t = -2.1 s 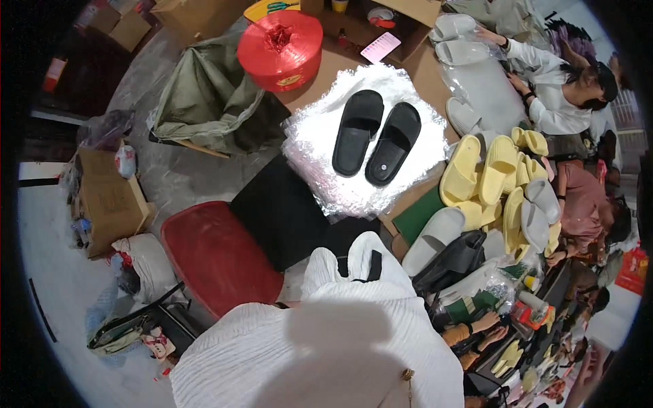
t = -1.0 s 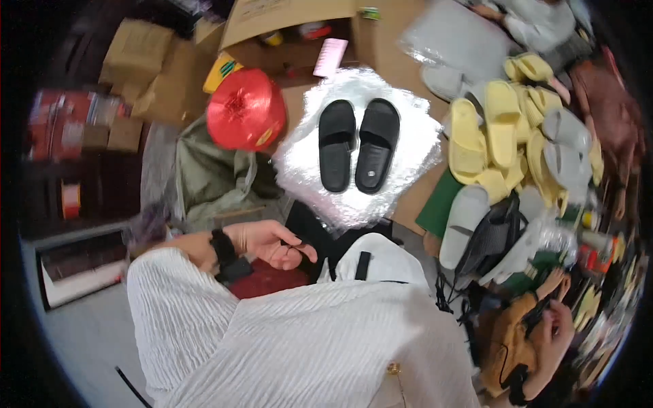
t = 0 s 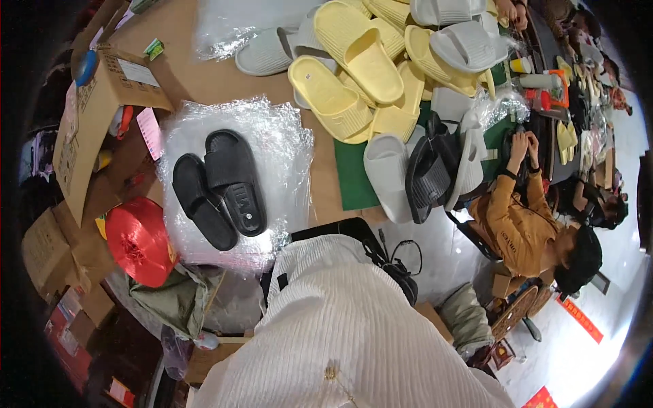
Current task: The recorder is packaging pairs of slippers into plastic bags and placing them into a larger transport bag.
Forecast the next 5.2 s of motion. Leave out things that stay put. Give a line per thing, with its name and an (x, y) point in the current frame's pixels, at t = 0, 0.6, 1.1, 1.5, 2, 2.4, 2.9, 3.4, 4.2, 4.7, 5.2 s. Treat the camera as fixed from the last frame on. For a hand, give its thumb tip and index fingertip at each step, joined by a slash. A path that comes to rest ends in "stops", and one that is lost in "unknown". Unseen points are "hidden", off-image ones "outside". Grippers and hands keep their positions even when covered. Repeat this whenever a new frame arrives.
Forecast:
pair of black slippers: (219, 189) (219, 189) (219, 189) (219, 189) (219, 189) (219, 189) (219, 189) (251, 164) (249, 176) stops
stack of clear plastic bags: (240, 184) (240, 184) (240, 184) (235, 188) (244, 168) (254, 170) (252, 180) stops
left hand: (219, 312)/(223, 301) (201, 322)/(195, 315) (206, 275)/(206, 273) (223, 273)/(221, 262) (198, 194)/(166, 184) (220, 205)/(187, 191) (222, 206)/(193, 193) (230, 208)/(204, 199) (218, 240)/(199, 230) (249, 244)/(250, 244) (237, 264)/(244, 264)
right hand: (402, 295)/(407, 283) (410, 274)/(415, 264) (288, 219)/(287, 209) (290, 205)/(303, 184) (294, 188)/(326, 163) (304, 172)/(321, 151) (307, 167)/(323, 148) (247, 158)/(260, 138) (283, 209)/(279, 183) (378, 205)/(381, 210) (357, 181)/(360, 182)

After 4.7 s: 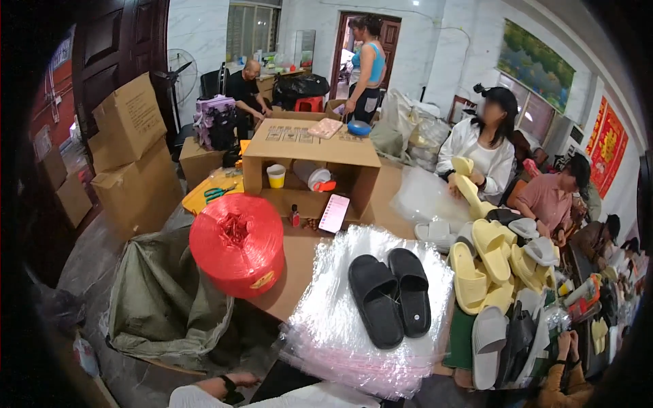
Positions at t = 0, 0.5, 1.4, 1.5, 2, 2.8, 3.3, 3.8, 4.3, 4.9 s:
pair of black slippers: (391, 297) (391, 297) (391, 297) (391, 297) (393, 292) (414, 305) (416, 304) (420, 299) (420, 302) (417, 310)
left hand: (260, 381)/(258, 383) (229, 381)/(233, 388) (275, 360)/(270, 354) (287, 365)/(292, 361) (353, 348)/(364, 324) stops
right hand: outside (412, 390)/(414, 392) (404, 407)/(407, 403) outside/(415, 404) (391, 286)/(405, 281) (417, 294)/(423, 300) (419, 294)/(425, 298) (423, 295)/(429, 300) (422, 295)/(429, 301) (413, 306)/(430, 299)

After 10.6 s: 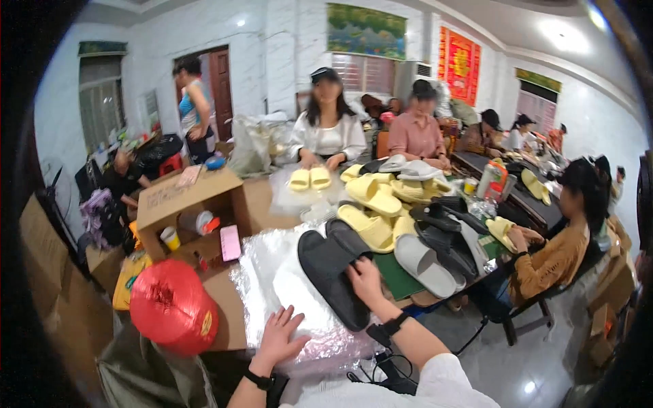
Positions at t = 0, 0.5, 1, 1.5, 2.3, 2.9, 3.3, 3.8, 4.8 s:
pair of black slippers: (340, 270) (394, 308) (370, 302) (374, 284) (373, 312) (414, 317) (406, 322) (410, 320) (358, 336)
left hand: (310, 338)/(301, 316) (328, 344)/(321, 316) (275, 359)/(274, 329) (198, 210)/(199, 200) (314, 343)/(313, 313) (324, 338)/(317, 309) (326, 338)/(324, 314) (307, 320)/(310, 313) (310, 300)/(315, 294)
right hand: (349, 268)/(354, 269) (404, 306)/(405, 293) (380, 309)/(385, 304) (386, 295)/(386, 283) (386, 317)/(396, 315) (427, 316)/(433, 316) (418, 322)/(418, 312) (425, 318)/(428, 307) (363, 337)/(373, 334)

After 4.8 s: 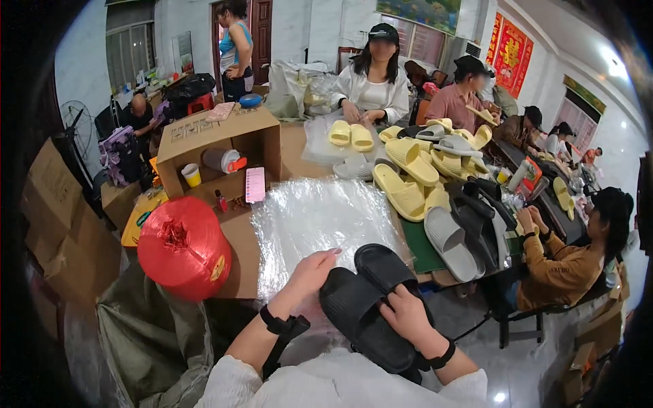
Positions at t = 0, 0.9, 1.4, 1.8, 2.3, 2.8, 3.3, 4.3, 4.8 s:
pair of black slippers: (375, 304) (345, 292) (355, 296) (382, 302) (356, 311) (356, 325) (363, 302) (310, 256) (310, 256)
single clear plastic bag: (329, 242) (324, 238) (319, 239) (319, 239) (328, 238) (330, 238) (336, 243) (320, 265) (320, 265)
left hand: (333, 256)/(339, 251) (346, 267)/(355, 248) (335, 255)/(339, 238) (317, 241)/(323, 234) (347, 229)/(342, 225) (350, 228)/(348, 216) (375, 269)/(379, 256) (292, 278)/(288, 269) (276, 277)/(257, 267)
right hand: (381, 306)/(391, 305) (345, 289)/(350, 281) (350, 298)/(359, 295) (389, 307)/(399, 307) (375, 314)/(381, 308) (361, 337)/(370, 331) (363, 297)/(369, 292) (381, 348)/(364, 337) (385, 248)/(391, 235)

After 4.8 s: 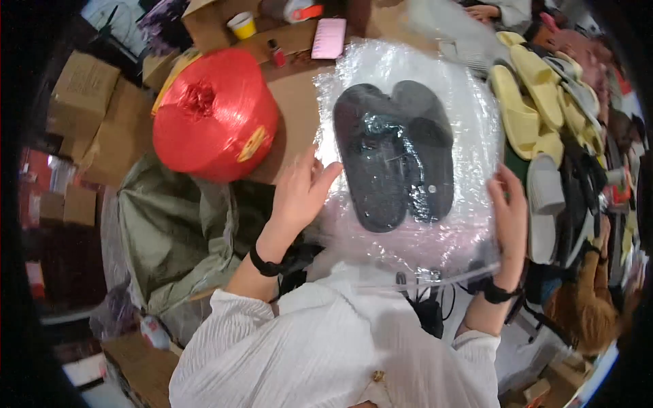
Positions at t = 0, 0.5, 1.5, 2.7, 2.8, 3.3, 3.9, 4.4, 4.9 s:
pair of black slippers: (395, 153) (401, 157) (414, 133) (217, 203) hidden hidden hidden hidden hidden
single clear plastic bag: (405, 173) (402, 173) (416, 163) (214, 200) hidden hidden hidden hidden hidden
second pair of black slippers: (573, 202) (573, 202) (573, 202) (573, 202) (573, 202) (573, 202) (573, 202) (594, 180) (438, 158)
left hand: (339, 168)/(316, 147) (370, 181)/(343, 145) (376, 187)/(380, 163) (223, 220)/(213, 210) (236, 232)/(231, 222) (219, 211)/(211, 217) (402, 212)/(410, 174) (405, 213)/(411, 174) (403, 216)/(410, 183)
right hand: (490, 182)/(501, 168) (437, 194)/(459, 178) (440, 205)/(477, 188) (449, 203)/(463, 180) (447, 201)/(462, 180) (438, 199)/(453, 182) (562, 227)/(584, 227) (592, 194)/(601, 191) (424, 224)/(431, 203)

